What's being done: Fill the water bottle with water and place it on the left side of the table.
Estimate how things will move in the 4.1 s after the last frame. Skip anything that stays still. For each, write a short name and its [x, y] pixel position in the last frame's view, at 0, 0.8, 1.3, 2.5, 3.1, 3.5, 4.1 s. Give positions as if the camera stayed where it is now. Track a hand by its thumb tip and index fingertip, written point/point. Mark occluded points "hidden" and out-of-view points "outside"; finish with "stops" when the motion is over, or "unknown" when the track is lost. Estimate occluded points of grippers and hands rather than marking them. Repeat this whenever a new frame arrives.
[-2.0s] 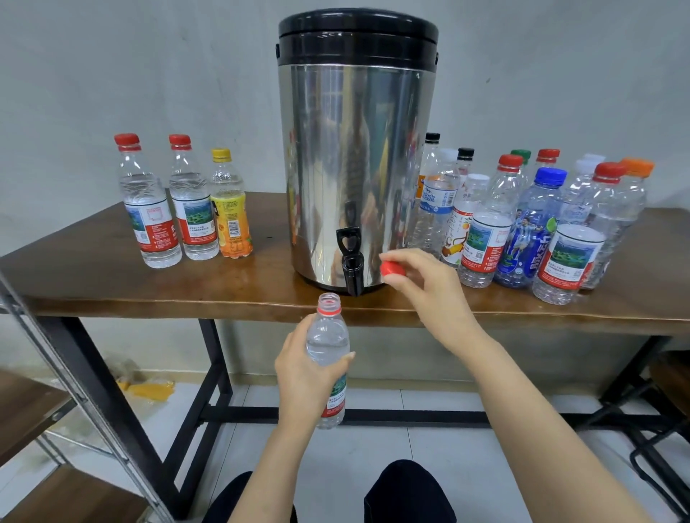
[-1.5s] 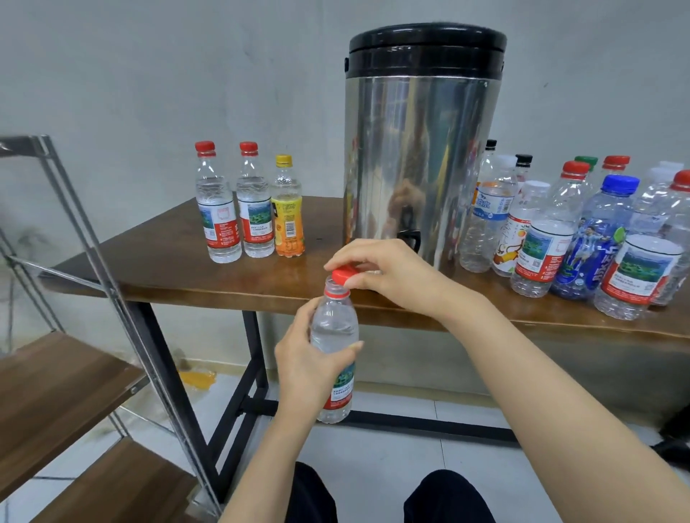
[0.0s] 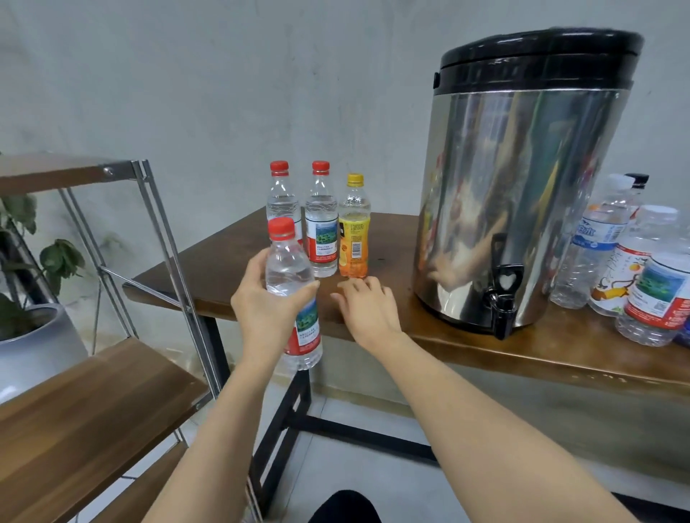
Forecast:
clear water bottle with red label: [293, 297] [265, 227] [249, 224] [280, 237] stops
red bottle cap: [281, 228] [261, 174] [238, 172] stops
clear water bottle with red label: [663, 280] [663, 280] [663, 280] [663, 280] [663, 280] [663, 280] [677, 273]
left hand: [316, 285]/[282, 250] [286, 239]/[241, 201] [272, 261]/[226, 215] [390, 328]/[395, 310] [602, 339]/[597, 325] [617, 328]/[603, 309] [634, 334]/[602, 275]
right hand: [335, 292]/[341, 288] [332, 294]/[343, 297] [332, 295]/[342, 296] [412, 337]/[407, 335] [644, 337]/[630, 330] outside outside

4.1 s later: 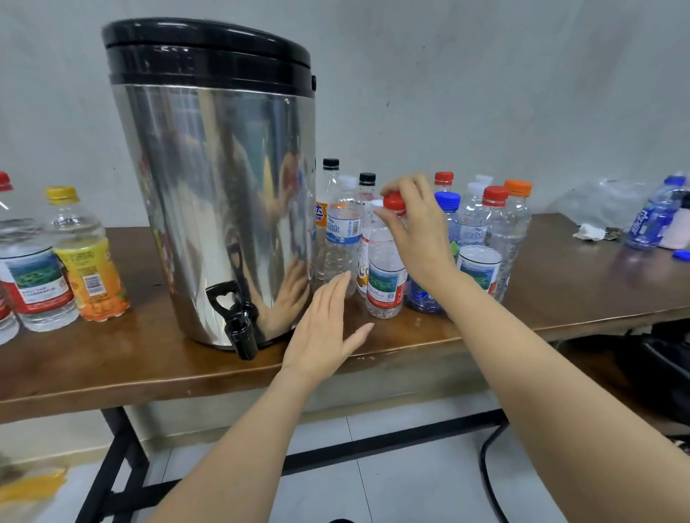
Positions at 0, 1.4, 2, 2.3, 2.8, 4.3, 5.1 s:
clear water bottle with red label: [387, 259] [290, 416] [261, 443] [259, 428] [255, 422] [261, 422] [264, 423]
red bottle cap: [395, 202] [302, 322] [348, 333] [344, 331] [344, 332] hidden hidden
black dispenser tap lever: [224, 298] [224, 298] [224, 298] [224, 298] [224, 298] [251, 321] [250, 318]
left hand: [370, 318]/[344, 269] [320, 432]/[284, 375] [284, 436]/[245, 401] [281, 422]/[227, 380] [275, 403]/[231, 371] [281, 400]/[240, 364] [282, 402]/[240, 366]
right hand: [380, 205]/[386, 193] [299, 341]/[277, 319] [339, 339]/[341, 322] [334, 338]/[338, 318] [332, 332]/[339, 302] [247, 329]/[261, 326] [259, 321]/[260, 319]

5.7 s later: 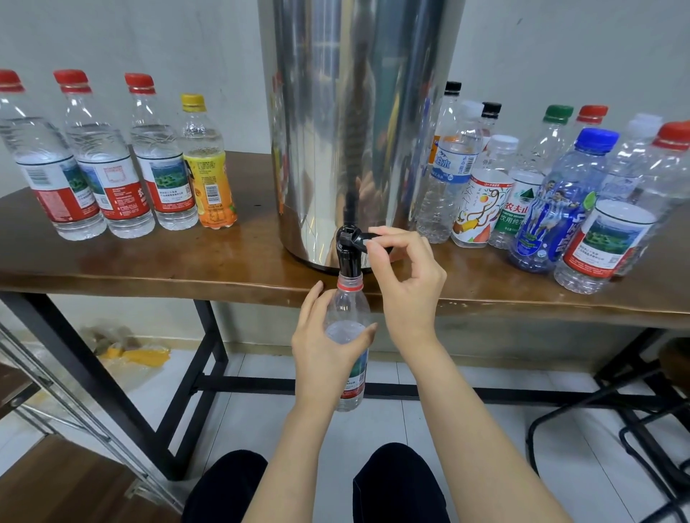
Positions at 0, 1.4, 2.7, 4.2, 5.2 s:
right hand: [375, 240]/[373, 243] [376, 239]/[374, 242] [374, 239]/[374, 242] [374, 240]/[374, 240] [367, 253]/[373, 242]

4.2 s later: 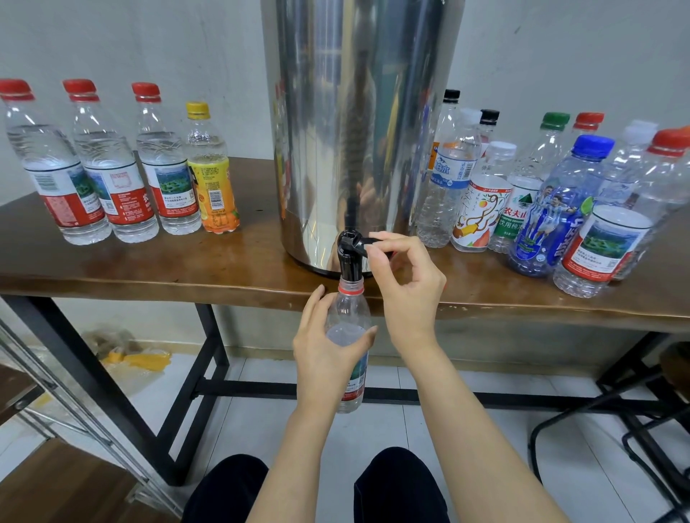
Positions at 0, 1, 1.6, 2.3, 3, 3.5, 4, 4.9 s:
clear water bottle with red label: [349, 346] [349, 347] [348, 348] [347, 348] [346, 347] [345, 349] [340, 356] [257, 357]
red bottle cap: hidden hidden hidden hidden hidden hidden [428, 290] [247, 279]
black dispenser tap lever: [367, 244] [368, 248] [366, 252] [363, 249] [347, 217] stops
left hand: [375, 327]/[337, 289] [374, 328]/[340, 292] [374, 328]/[341, 292] [374, 328]/[342, 292] [372, 329]/[342, 293] [369, 331]/[340, 295] [368, 338]/[342, 297] [292, 336]/[256, 291]
right hand: [374, 245]/[375, 245] [368, 257]/[373, 246] [370, 261]/[372, 254] [374, 262]/[357, 233] [327, 207]/[335, 211] [393, 217]/[385, 208] [427, 289]/[415, 277] [266, 277]/[241, 264]

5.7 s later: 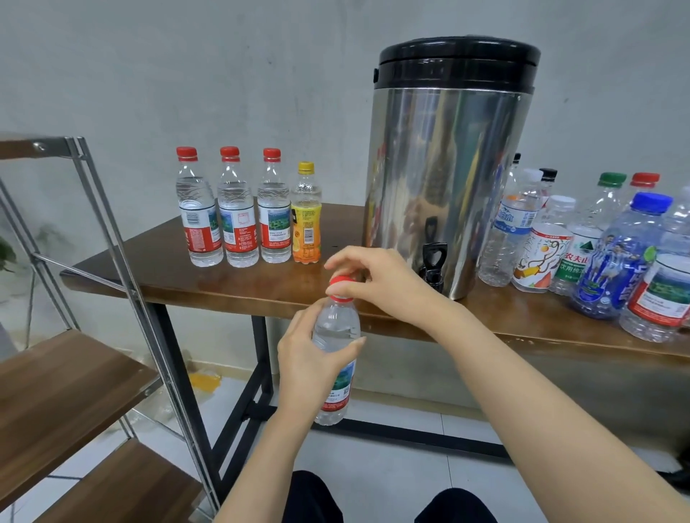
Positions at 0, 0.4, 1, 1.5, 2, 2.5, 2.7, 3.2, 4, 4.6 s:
clear water bottle with red label: [336, 354] [320, 331] [298, 235] [329, 220] [332, 209] stops
red bottle cap: [342, 283] [314, 260] [298, 163] [331, 162] stops
small bottle with white cartoon label: [543, 246] [543, 246] [543, 246] [543, 246] [543, 246] [543, 246] [543, 246] [543, 246] [543, 246] [550, 263]
white bottle cap: [562, 202] [562, 202] [562, 202] [562, 202] [562, 202] [562, 202] [562, 202] [562, 202] [562, 202] [567, 219]
left hand: [362, 337]/[332, 299] [341, 313]/[316, 279] [312, 206]/[285, 181] [286, 256]/[269, 241] [285, 258]/[270, 245] [290, 264]/[278, 253] [336, 299]/[334, 287] [514, 311]/[515, 301] [527, 303]/[511, 284] [532, 302]/[510, 264]
right hand: [327, 291]/[324, 270] [327, 307]/[324, 271] [280, 268]/[312, 219] [310, 245]/[350, 206] [314, 234]/[354, 203] [318, 277]/[322, 254] [366, 320]/[361, 314] [545, 304]/[538, 295] [555, 226]/[565, 198] [560, 224]/[570, 202]

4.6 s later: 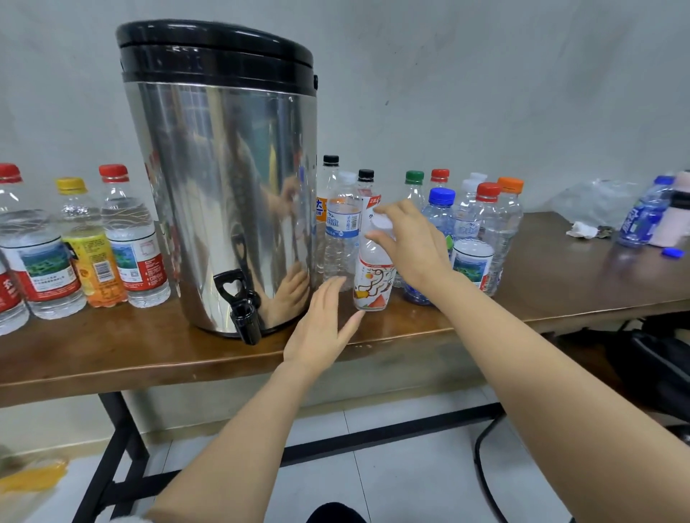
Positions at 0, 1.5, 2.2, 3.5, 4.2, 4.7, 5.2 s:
small bottle with white cartoon label: [375, 264] [260, 425] [261, 386] stops
white bottle cap: [381, 220] [350, 318] hidden [350, 323] stops
black dispenser tap lever: [230, 285] [230, 285] [231, 285] [252, 303] stops
left hand: [362, 308]/[340, 272] [285, 409]/[244, 387] [288, 372]/[243, 340] stops
right hand: [368, 228]/[376, 204] [353, 320]/[354, 312] [239, 280]/[227, 249] [264, 304]/[266, 305] stops

